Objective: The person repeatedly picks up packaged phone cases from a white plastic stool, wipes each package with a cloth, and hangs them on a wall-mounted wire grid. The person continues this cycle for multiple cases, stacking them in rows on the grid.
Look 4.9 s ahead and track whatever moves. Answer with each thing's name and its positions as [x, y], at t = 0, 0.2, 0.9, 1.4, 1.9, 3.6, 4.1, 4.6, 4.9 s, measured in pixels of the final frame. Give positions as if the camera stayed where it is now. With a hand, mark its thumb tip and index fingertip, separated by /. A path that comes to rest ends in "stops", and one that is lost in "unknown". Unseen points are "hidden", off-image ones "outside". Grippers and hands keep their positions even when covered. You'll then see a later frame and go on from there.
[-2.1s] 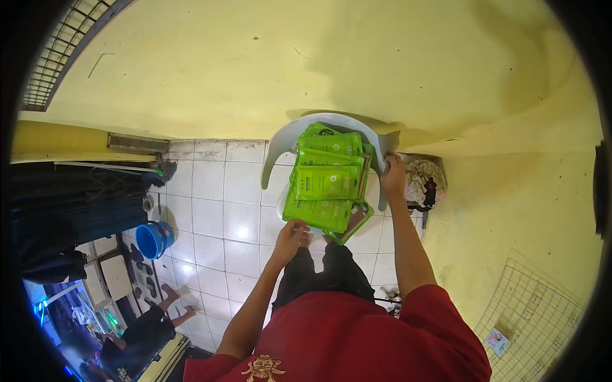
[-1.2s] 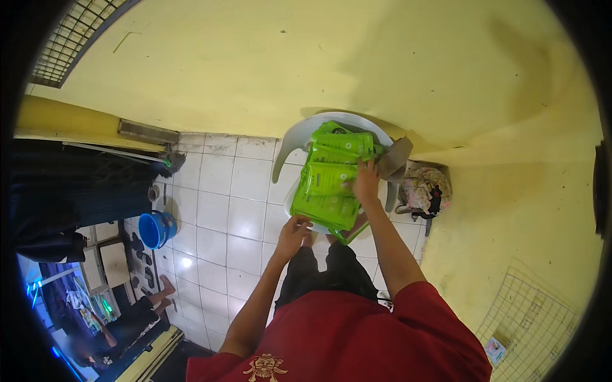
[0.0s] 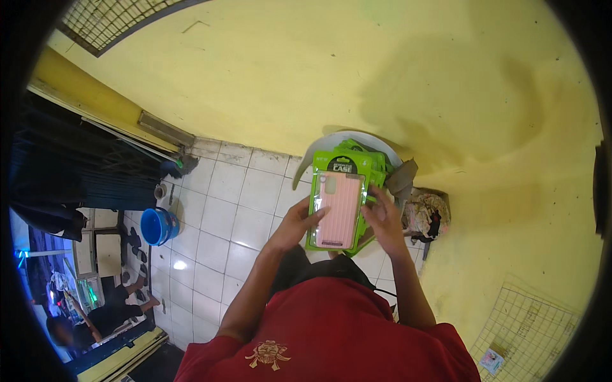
pink phone case in green package: [338, 204] [297, 210] [192, 213] [209, 211] [171, 185] outside outside stops
left hand: [325, 211]/[327, 198] [289, 219]/[294, 202] [191, 219]/[196, 212] [213, 212]/[225, 211] [174, 176]/[194, 167] outside [203, 17]/[192, 6] [310, 204]/[311, 201] [326, 195]/[326, 184]
right hand: [362, 210]/[366, 187] [319, 218]/[321, 208] [223, 221]/[225, 220] [231, 221]/[239, 214] [212, 201]/[216, 201] outside [369, 112]/[375, 106] [387, 197]/[398, 192] [369, 196]/[380, 190]

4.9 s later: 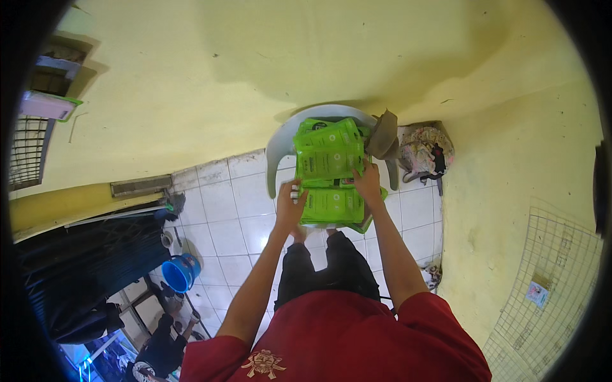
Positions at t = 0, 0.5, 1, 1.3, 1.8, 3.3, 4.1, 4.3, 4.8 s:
grey-brown wiping cloth: [383, 135] [383, 135] [383, 135] [383, 127] [381, 132] [249, 317] [291, 313] [305, 331] [253, 304]
clear phone case with red sticker in green package: [330, 162] [337, 165] [331, 177] [312, 198] [293, 217] [172, 284] [237, 300] [241, 304] [269, 302]
left hand: [307, 193]/[301, 181] [322, 184]/[310, 157] [323, 187]/[319, 178] [303, 203]/[302, 196] [283, 221]/[285, 214] [164, 266]/[179, 248] [204, 271]/[234, 253] [212, 276]/[235, 258] [223, 289]/[247, 249]
right hand: [355, 170]/[365, 158] [363, 165]/[366, 163] [381, 152]/[374, 158] [372, 139]/[388, 143] [388, 135]/[396, 135] [254, 311]/[254, 289] [321, 329]/[303, 291] [345, 352]/[315, 304] [266, 318]/[251, 293]

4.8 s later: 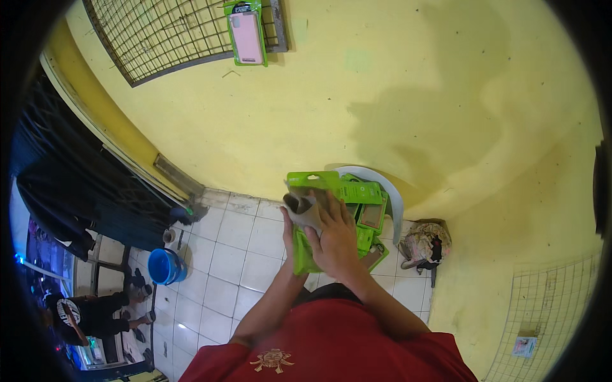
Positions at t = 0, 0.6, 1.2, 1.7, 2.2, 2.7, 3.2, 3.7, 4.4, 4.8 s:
grey-brown wiping cloth: [306, 210] [354, 225] [367, 243] [324, 228] [386, 255] [406, 185] [389, 201] stops
clear phone case with red sticker in green package: [314, 220] [336, 222] [316, 206] [330, 212] [310, 213] [343, 241] [327, 241] [290, 210] [232, 42] [247, 39]
left hand: [278, 209]/[309, 192] [316, 212]/[339, 206] [308, 198]/[298, 188] [308, 211]/[331, 204] [291, 198]/[308, 198] [330, 225]/[334, 229] [313, 228]/[318, 228] [283, 212]/[287, 211] [229, 66]/[235, 60] [242, 61]/[247, 56]
right hand: [306, 230]/[311, 200] [356, 222]/[352, 217] [388, 230]/[372, 232] [326, 256]/[315, 226] [391, 245]/[396, 237] [406, 204]/[407, 194] [359, 235]/[360, 235] [302, 222]/[304, 224] [249, 56]/[256, 56] [261, 52]/[268, 55]

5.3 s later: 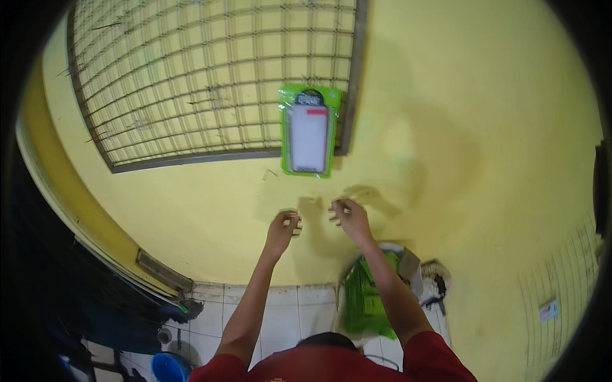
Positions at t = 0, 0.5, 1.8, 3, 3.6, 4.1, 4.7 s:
grey-brown wiping cloth: [408, 265] [408, 265] [408, 265] [403, 266] [476, 262] [428, 271] [444, 257]
maroon phone case in green package: [382, 306] [382, 306] [377, 308] [361, 309] [393, 284] [412, 284] [411, 273]
green phone case package with printed back: [377, 266] [377, 266] [385, 264] [393, 259] stops
left hand: [298, 218]/[297, 215] [315, 326]/[316, 323] [369, 287]/[357, 266] [369, 307]/[362, 302] [393, 283]/[391, 277] [403, 279]/[412, 275] [404, 263]/[409, 261]
right hand: [334, 205]/[334, 207] [386, 327]/[382, 329] [390, 303]/[385, 309] [397, 275]/[401, 272] [481, 272]/[473, 248] [422, 293]/[421, 273] [441, 277]/[440, 258]

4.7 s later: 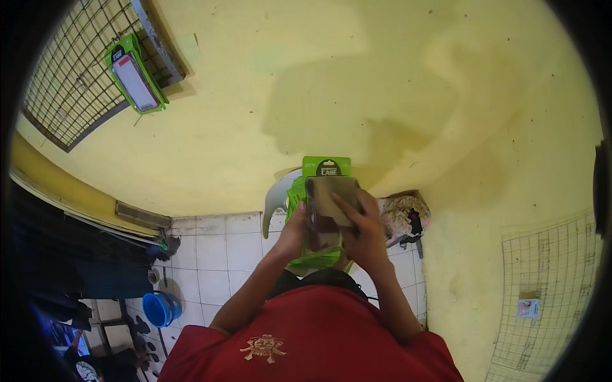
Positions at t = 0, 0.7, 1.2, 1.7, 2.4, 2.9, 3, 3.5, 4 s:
grey-brown wiping cloth: [333, 202] [356, 204] [354, 192] [292, 216] [298, 219] [384, 202] [385, 180] [358, 196] [359, 202]
maroon phone case in green package: [326, 212] [331, 220] [310, 225] [299, 213] [292, 217] [307, 236] [306, 237] [287, 240] [292, 241]
left hand: [296, 200]/[315, 196] [319, 211]/[324, 202] [289, 208]/[322, 203] [278, 189]/[315, 178] [284, 204]/[301, 199] [300, 221]/[301, 206] [299, 221]/[301, 206] [281, 225]/[282, 210] [285, 226]/[286, 211]
right hand: [344, 228]/[332, 201] [348, 226]/[351, 208] [346, 213]/[351, 190] [300, 242]/[294, 214] [302, 244]/[300, 224] [393, 193]/[389, 194] [401, 182]/[400, 181] [359, 207]/[358, 200] [351, 224]/[353, 211]

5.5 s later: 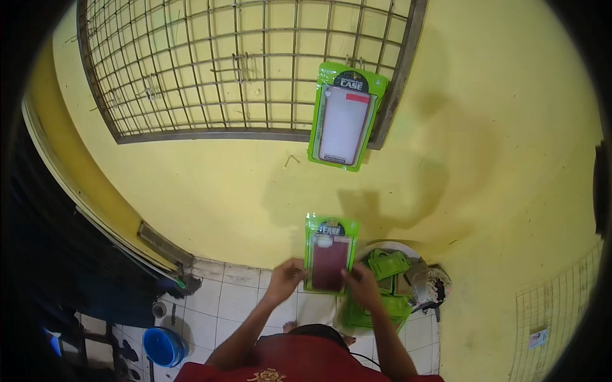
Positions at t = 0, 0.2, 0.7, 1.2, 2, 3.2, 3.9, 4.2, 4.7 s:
grey-brown wiping cloth: [417, 277] [417, 277] [417, 277] [417, 277] [417, 277] [407, 275] [463, 262] [465, 248] [418, 286]
maroon phone case in green package: [330, 255] [345, 171] [348, 114] [348, 113] [336, 119] stops
smoky grey phone case in green package: [383, 280] [383, 280] [383, 280] [383, 280] [383, 280] [381, 277] [414, 265] [438, 266] [402, 271]
left hand: [309, 271]/[309, 265] [308, 195]/[307, 187] [324, 144]/[308, 117] [324, 140]/[311, 117] [349, 289]/[354, 286] [383, 270]/[380, 260] [402, 268]/[409, 265] [430, 266]/[439, 262] [379, 286]/[402, 276]
right hand: [344, 269]/[345, 267] [358, 201]/[355, 194] [364, 140]/[377, 136] [355, 137]/[368, 131] [390, 296]/[393, 289] [403, 273]/[408, 282] [466, 266]/[465, 258] [451, 283]/[458, 265] [400, 332]/[401, 322]

